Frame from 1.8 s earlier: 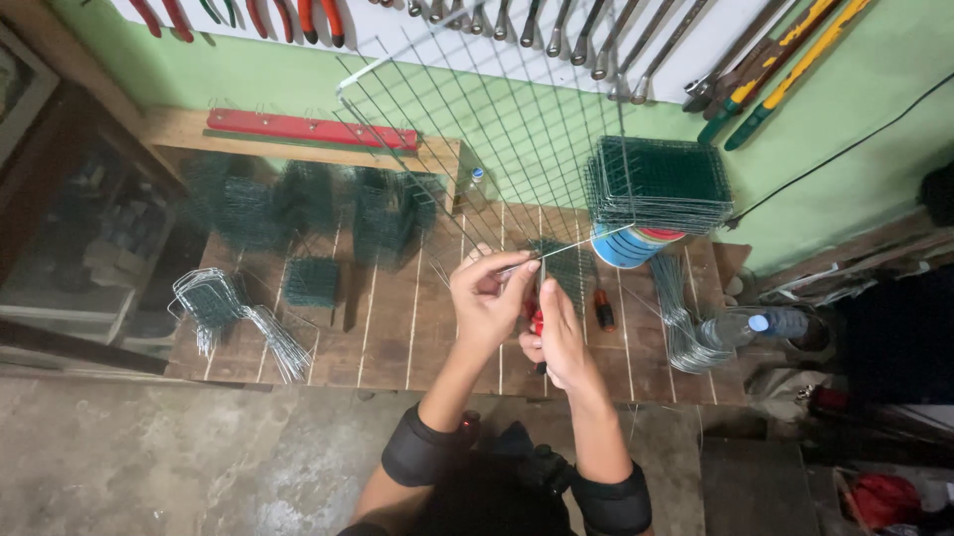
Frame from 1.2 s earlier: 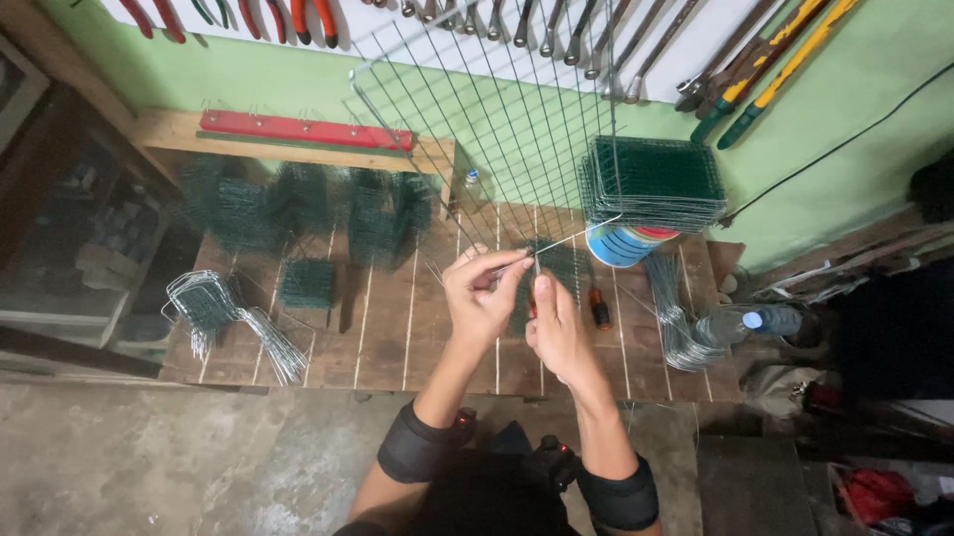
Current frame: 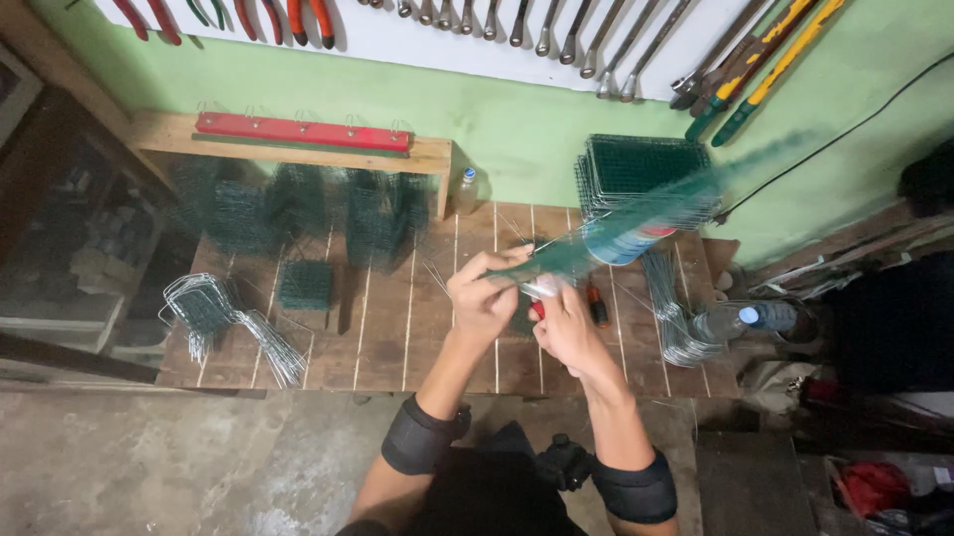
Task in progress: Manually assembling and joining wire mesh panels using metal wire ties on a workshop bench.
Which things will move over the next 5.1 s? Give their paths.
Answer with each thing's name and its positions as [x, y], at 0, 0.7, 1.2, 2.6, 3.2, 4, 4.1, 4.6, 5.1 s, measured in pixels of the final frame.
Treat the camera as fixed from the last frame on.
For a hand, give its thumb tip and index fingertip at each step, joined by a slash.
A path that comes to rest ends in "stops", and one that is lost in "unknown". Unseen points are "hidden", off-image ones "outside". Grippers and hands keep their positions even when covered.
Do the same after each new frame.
green wire mesh panel with metal frame: [634, 216] [497, 113] [540, 117] [556, 125] [520, 124] [535, 138] [538, 138] [554, 138] [547, 137]
red-handled pliers: [537, 304] [547, 288] [579, 285] [580, 295] [577, 297] [566, 299] stops
left hand: [516, 271]/[530, 265] [519, 257]/[515, 240] [533, 269]/[527, 235] [534, 270]/[527, 231] [528, 274]/[517, 240] [528, 268]/[512, 237] [528, 268]/[514, 238] [529, 272]/[518, 240] [528, 274]/[517, 245]
right hand: [544, 280]/[532, 293] [530, 283]/[532, 291] [550, 266]/[551, 258] [550, 272]/[549, 261] [548, 272]/[549, 261] [539, 277]/[541, 264] stops

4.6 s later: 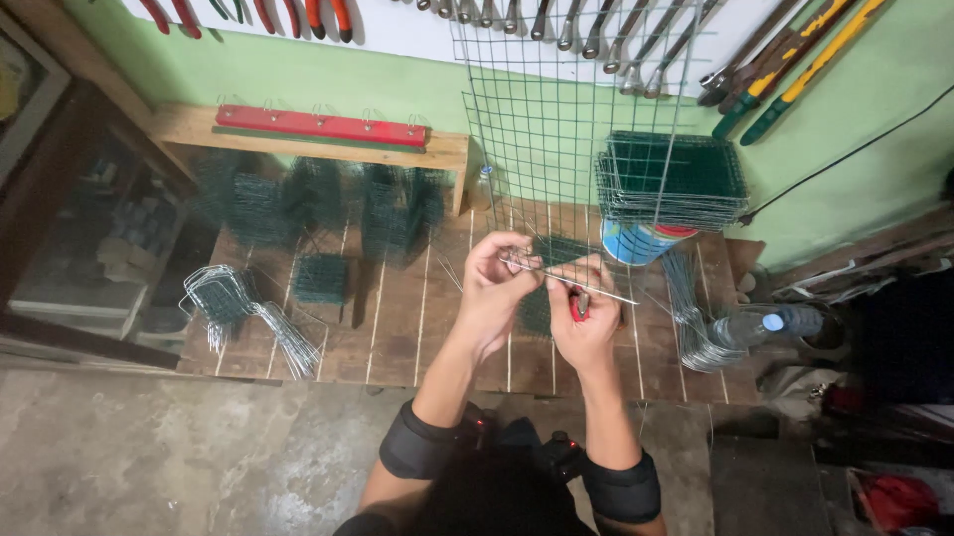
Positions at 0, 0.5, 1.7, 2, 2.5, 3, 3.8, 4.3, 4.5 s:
green wire mesh panel with metal frame: [566, 137] [559, 137] [540, 143] [553, 146] [584, 159] [551, 141] [502, 139] [484, 132] [471, 130]
red-handled pliers: [577, 305] [578, 306] [587, 313] [591, 316] [604, 319] [596, 314] [570, 292] [566, 292] [560, 289]
left hand: [538, 275]/[527, 242] [537, 277]/[526, 247] [548, 289]/[539, 246] [554, 296]/[545, 250] [560, 302]/[554, 255] [556, 293]/[549, 251] [539, 282]/[531, 255] [539, 279]/[532, 258] [539, 276]/[532, 263]
right hand: [553, 279]/[553, 273] [552, 281]/[552, 273] [565, 287]/[566, 276] [568, 291]/[564, 288] [571, 301]/[574, 293] [571, 289]/[574, 277] [552, 282]/[555, 279] [553, 280]/[548, 278] [553, 281]/[544, 269]

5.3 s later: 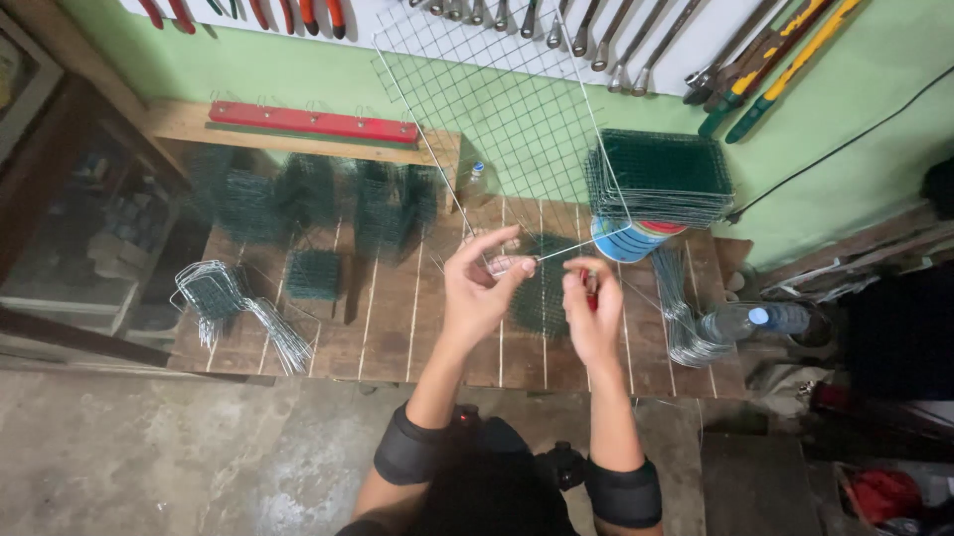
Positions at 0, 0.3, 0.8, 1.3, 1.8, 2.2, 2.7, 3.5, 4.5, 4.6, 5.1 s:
green wire mesh panel with metal frame: [499, 131] [547, 124] [586, 138] [585, 142] [596, 131] [604, 120] [627, 128] [712, 193] [600, 113] [596, 114] [578, 119]
red-handled pliers: [590, 287] [628, 273] [627, 276] [622, 283] [622, 289] [632, 292] [650, 275] [653, 275] [643, 286] stops
left hand: [529, 265]/[517, 230] [539, 266]/[531, 227] [543, 263]/[525, 208] [542, 253]/[512, 202] [563, 255]/[541, 212] [579, 263]/[558, 221] [594, 269]/[594, 255] [598, 272]/[592, 279] [590, 262]/[583, 246] [589, 263]/[583, 250] [587, 262]/[576, 242]
right hand: [569, 276]/[567, 268] [611, 252]/[595, 250] [606, 262]/[596, 256] [592, 270]/[587, 262] [597, 268]/[598, 259] [607, 269]/[608, 263] [614, 270]/[620, 268] [616, 269]/[626, 271] [613, 271]/[614, 263] stops

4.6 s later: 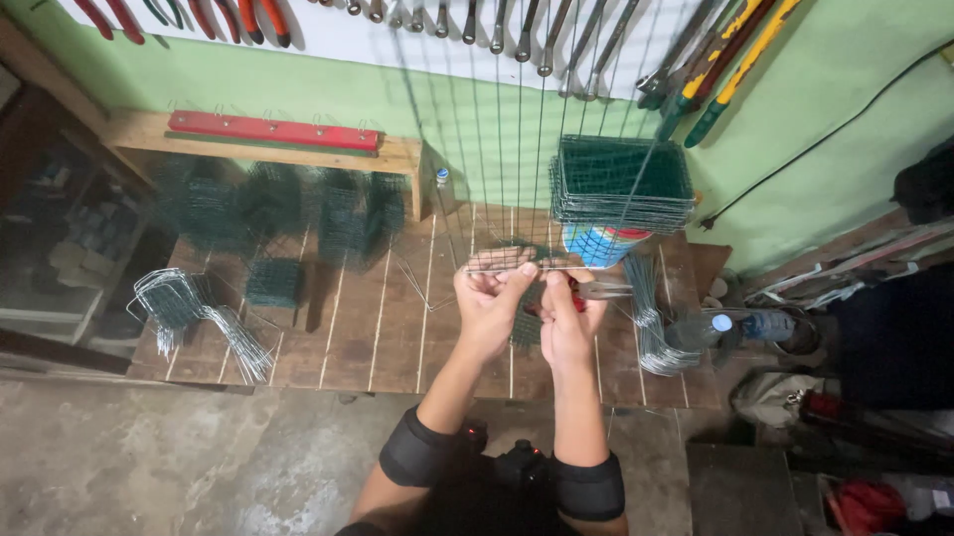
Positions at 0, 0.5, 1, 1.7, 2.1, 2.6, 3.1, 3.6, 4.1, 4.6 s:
green wire mesh panel with metal frame: [534, 119] [514, 124] [528, 132] [532, 137] [538, 141] [509, 139] [505, 139] [521, 143] [492, 143] [456, 137]
red-handled pliers: [587, 293] [581, 297] [576, 305] [584, 295] [582, 296] [577, 299] [573, 299] [573, 303] [566, 301] [549, 292]
left hand: [531, 270]/[526, 257] [526, 269]/[517, 248] [528, 272]/[516, 247] [534, 283]/[517, 245] [534, 281]/[518, 245] [530, 284]/[513, 247] [526, 282]/[508, 251] [526, 283]/[510, 249] [522, 282]/[507, 251] [512, 277]/[491, 249]
right hand: [556, 278]/[561, 269] [549, 277]/[554, 270] [552, 280]/[559, 274] [561, 289]/[564, 269] [553, 292]/[563, 272] [554, 287]/[561, 276] [545, 288]/[552, 272] [544, 290]/[552, 279] [543, 284]/[553, 276] [530, 276]/[535, 261]

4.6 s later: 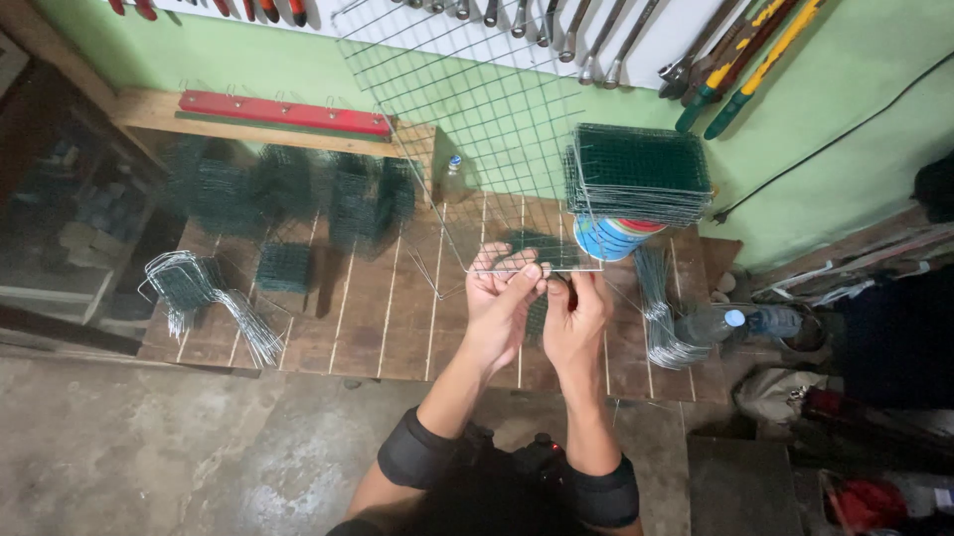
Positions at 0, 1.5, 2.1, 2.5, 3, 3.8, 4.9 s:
green wire mesh panel with metal frame: [477, 127] [465, 103] [472, 103] [457, 101] [458, 105] [449, 99] [541, 109]
red-handled pliers: [569, 289] [526, 281] [524, 281] [519, 281] [516, 284] [518, 285] [540, 281]
left hand: [530, 272]/[509, 243] [481, 258]/[464, 230] [479, 256]/[464, 226] [477, 261]/[461, 229] [477, 264]/[455, 233] [478, 259]/[457, 234] [481, 263]/[466, 218]
right hand: [551, 273]/[555, 257] [500, 265]/[515, 264] [501, 266]/[516, 270] [494, 266]/[509, 257] [500, 270]/[503, 275] [504, 269]/[500, 270] [533, 257]/[523, 250]

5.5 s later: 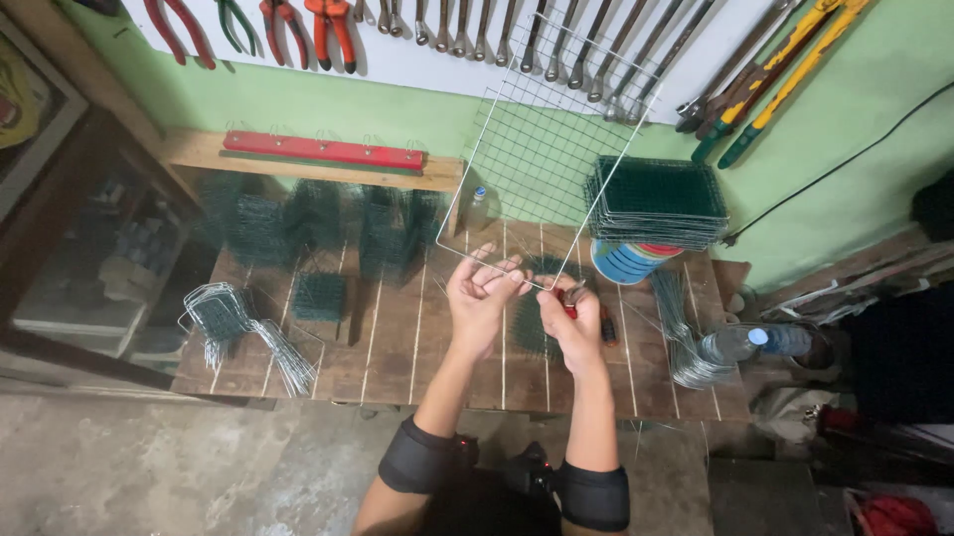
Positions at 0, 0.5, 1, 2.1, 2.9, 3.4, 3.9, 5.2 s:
green wire mesh panel with metal frame: [549, 161] [528, 162] [544, 160] [535, 169] [563, 248] [562, 230] [554, 222] [591, 159]
red-handled pliers: [569, 304] [577, 297] [575, 296] [592, 289] [701, 213] [722, 280] [606, 324] [626, 297]
left hand: [514, 277]/[494, 245] [515, 275]/[502, 250] [514, 274]/[499, 258] [503, 273]/[490, 249] [489, 278]/[496, 252] [497, 274]/[490, 254] [518, 304]/[500, 282] [560, 273]/[530, 238]
right hand: [541, 295]/[538, 284] [549, 286]/[549, 277] [545, 286]/[548, 284] [575, 273]/[565, 274] [681, 192]/[684, 184] [714, 249]/[722, 245] [580, 316]/[574, 316] [603, 281]/[610, 283]

